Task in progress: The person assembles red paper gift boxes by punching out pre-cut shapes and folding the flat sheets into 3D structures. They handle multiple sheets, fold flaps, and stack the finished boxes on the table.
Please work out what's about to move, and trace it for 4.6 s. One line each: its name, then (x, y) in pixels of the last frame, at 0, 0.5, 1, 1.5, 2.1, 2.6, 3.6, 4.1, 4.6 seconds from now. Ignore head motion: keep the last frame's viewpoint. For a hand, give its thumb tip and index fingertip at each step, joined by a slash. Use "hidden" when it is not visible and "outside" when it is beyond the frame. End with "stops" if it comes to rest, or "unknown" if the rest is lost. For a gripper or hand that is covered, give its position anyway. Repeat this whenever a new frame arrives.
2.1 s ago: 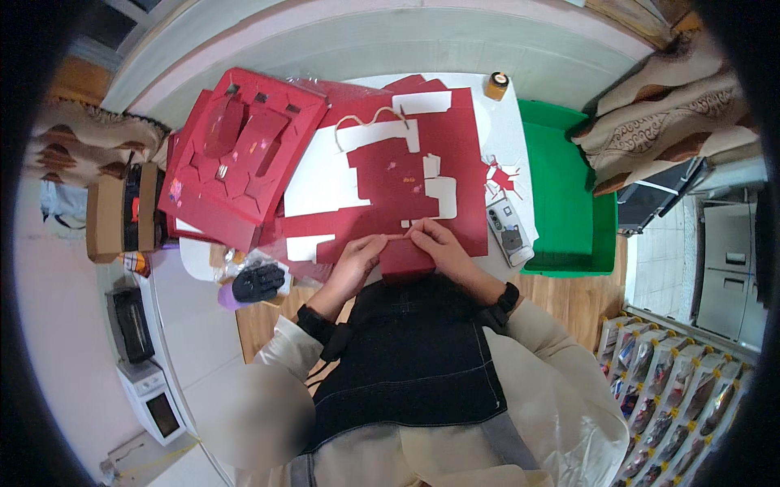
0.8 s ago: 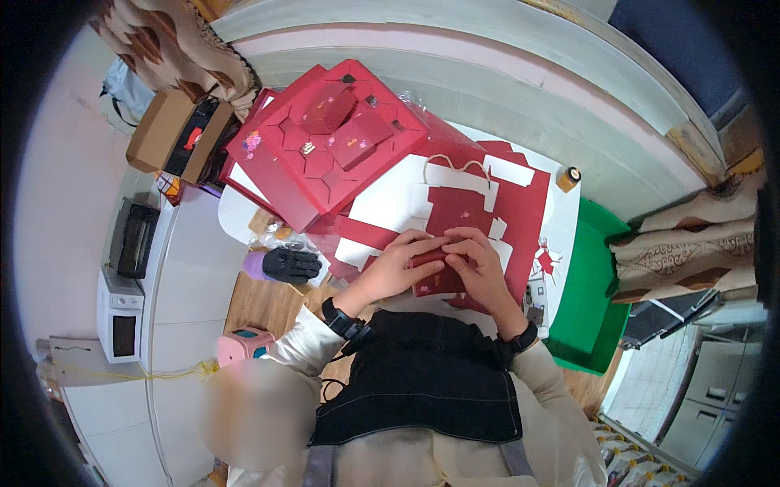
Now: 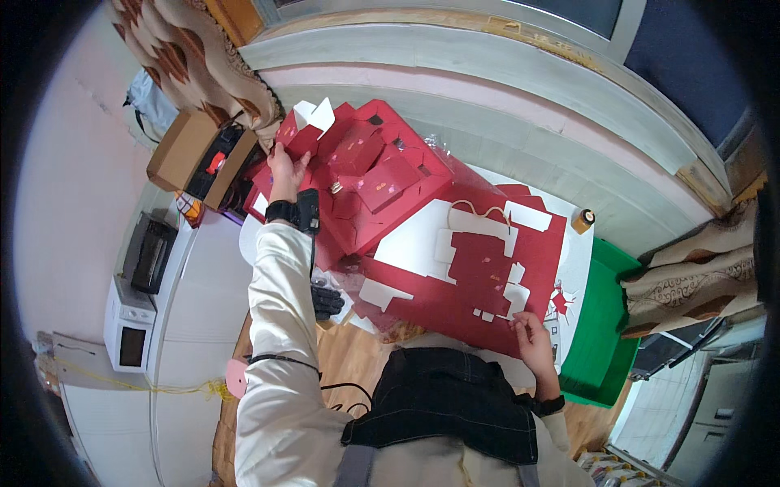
small red paper gift box: (305, 129) (334, 161) stops
small red paper gift box: (480, 268) (480, 268) (478, 266) (493, 278) (496, 283) (494, 313) (481, 300) (471, 310) (472, 320)
left hand: (274, 144)/(281, 143) (286, 175)/(290, 174) (350, 249)/(352, 243) (445, 292)/(443, 283) (454, 288)/(458, 276) (463, 299)/(455, 274) (473, 299)/(468, 271) (453, 296)/(461, 280) (452, 314)/(443, 266)
right hand: (519, 322)/(515, 316) (507, 309)/(516, 290) (477, 310)/(505, 275) (497, 306)/(521, 284) (525, 295)/(543, 266) (503, 322)/(505, 285) (494, 306)/(512, 285) (489, 308)/(485, 292) (484, 306)/(500, 268)

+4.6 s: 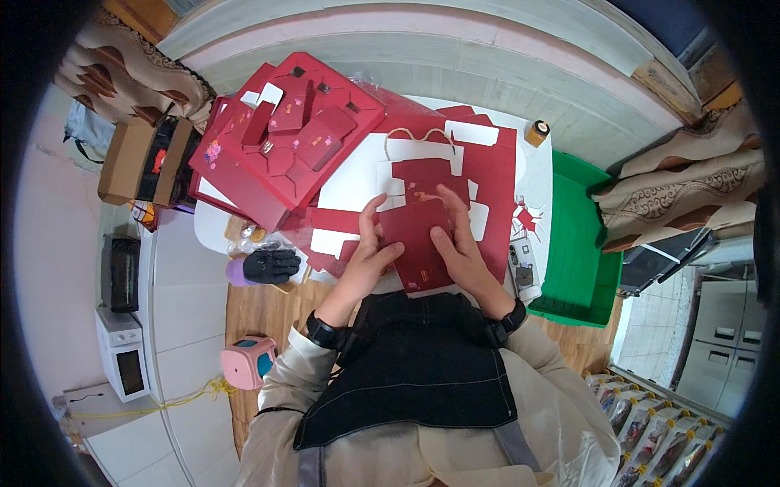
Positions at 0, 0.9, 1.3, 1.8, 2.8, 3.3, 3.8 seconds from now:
small red paper gift box: (418, 245) (424, 255) (424, 259) (425, 258) (423, 217) (437, 156) (357, 77)
left hand: (400, 245)/(381, 195) (412, 233)/(419, 231) (406, 231)/(419, 232) (404, 230)/(416, 233) (411, 233)/(401, 192) (354, 226)/(361, 217) (317, 281)/(323, 273)
right hand: (432, 229)/(442, 185) (436, 233)/(436, 224) (438, 235)/(434, 232) (441, 235)/(435, 233) (440, 241)/(453, 191) (459, 165)/(462, 156) (372, 85)/(382, 81)

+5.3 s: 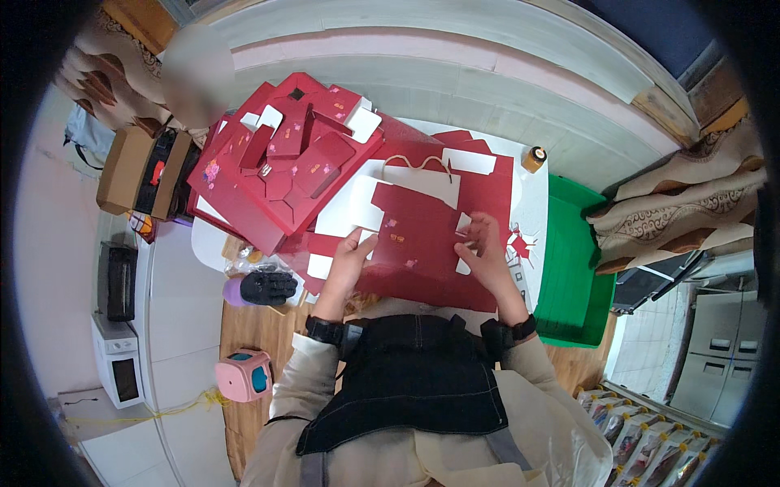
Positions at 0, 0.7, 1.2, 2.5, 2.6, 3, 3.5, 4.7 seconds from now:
small red paper gift box: (414, 236) (390, 291) (390, 298) (412, 259) (416, 252) (400, 244) (401, 275) (400, 304)
left hand: (375, 238)/(380, 228) (376, 269)/(375, 256) (381, 274)/(390, 272) (435, 323)/(374, 208) (437, 315)/(367, 207) (413, 264)/(377, 206) (389, 253)/(381, 219) (388, 286)/(382, 254)
right hand: (458, 244)/(462, 226) (413, 265)/(401, 246) (426, 290)/(433, 285) (422, 259)/(418, 249) (424, 256)/(419, 249) (441, 248)/(444, 221) (426, 248)/(428, 214) (427, 263)/(414, 252)

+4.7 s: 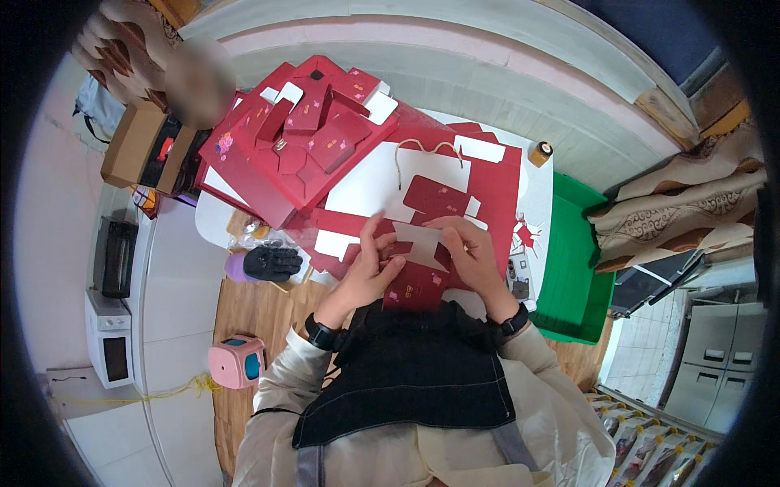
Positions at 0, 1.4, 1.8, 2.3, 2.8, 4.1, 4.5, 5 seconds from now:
small red paper gift box: (417, 268) (422, 291) (422, 295) (422, 278) (414, 261) (329, 64) stops
small red paper gift box: (436, 205) (436, 205) (436, 205) (436, 205) (436, 205) (436, 205) (454, 194) (428, 203)
left hand: (401, 256)/(397, 225) (409, 284)/(421, 259) (411, 288)/(423, 264) (415, 267)/(421, 249) (402, 249)/(408, 233) (359, 248)/(363, 238) (391, 228)/(398, 230) (356, 237)/(364, 223)
right hand: (443, 233)/(429, 223) (439, 280)/(421, 263) (437, 292)/(422, 271) (437, 271)/(430, 253) (432, 254)/(423, 236) (475, 224)/(480, 210) (446, 221)/(460, 201) (426, 234)/(424, 227)

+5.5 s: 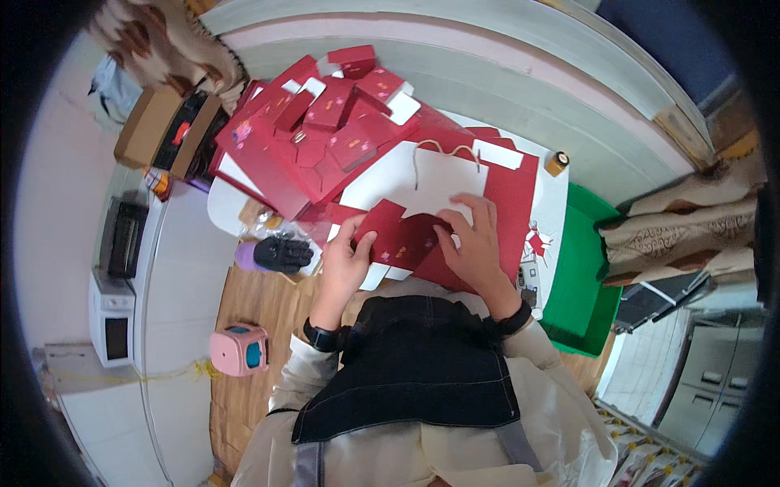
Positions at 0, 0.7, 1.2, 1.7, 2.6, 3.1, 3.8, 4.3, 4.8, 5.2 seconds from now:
small red paper gift box: (403, 237) (414, 259) (398, 232) (395, 243) (417, 251) (430, 218) (421, 226) (422, 231) (417, 227) (420, 223)
left hand: (373, 233)/(368, 216) (409, 278)/(378, 206) (385, 235)/(383, 212) (386, 235)/(379, 206) (406, 271)/(404, 238) (410, 233)/(402, 182) (400, 224)/(403, 201) (403, 227)/(405, 206) (395, 221)/(373, 211) (403, 231)/(384, 200)
right hand: (438, 231)/(440, 214) (428, 231)/(422, 226) (423, 223)/(450, 174) (414, 247)/(415, 206) (446, 256)/(437, 235) (452, 225)/(453, 192) (457, 208)/(441, 200) (458, 212)/(437, 201) (445, 193)/(414, 192) (447, 211)/(429, 203)

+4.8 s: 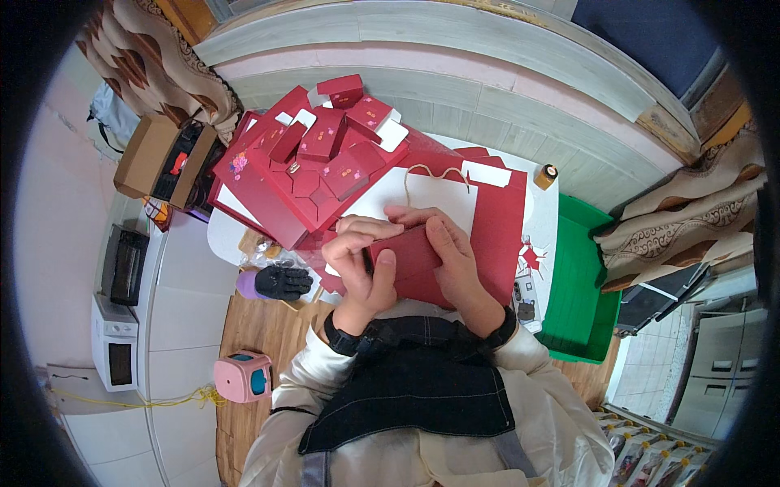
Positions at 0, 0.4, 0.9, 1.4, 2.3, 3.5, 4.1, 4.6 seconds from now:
small red paper gift box: (407, 252) (410, 248) (409, 231) (426, 254) (315, 143) (325, 104) stops
large red and white cardboard box sheet with rope handle: (422, 235) (422, 235) (422, 235) (422, 235) (422, 235) (422, 235) (427, 232) (449, 234)
left hand: (388, 247)/(366, 238) (396, 255)/(376, 228) (402, 292)/(407, 234) (416, 282)/(412, 218) (318, 180)/(332, 144) (382, 273)/(389, 257) (406, 286)/(415, 246) (405, 284)/(418, 242)
right hand: (434, 217)/(404, 218) (436, 235)/(419, 228) (447, 270)/(433, 238) (458, 225)/(443, 221) (511, 244)/(508, 230) (477, 282)/(483, 264) (444, 286)/(441, 262) (517, 311)/(528, 292)

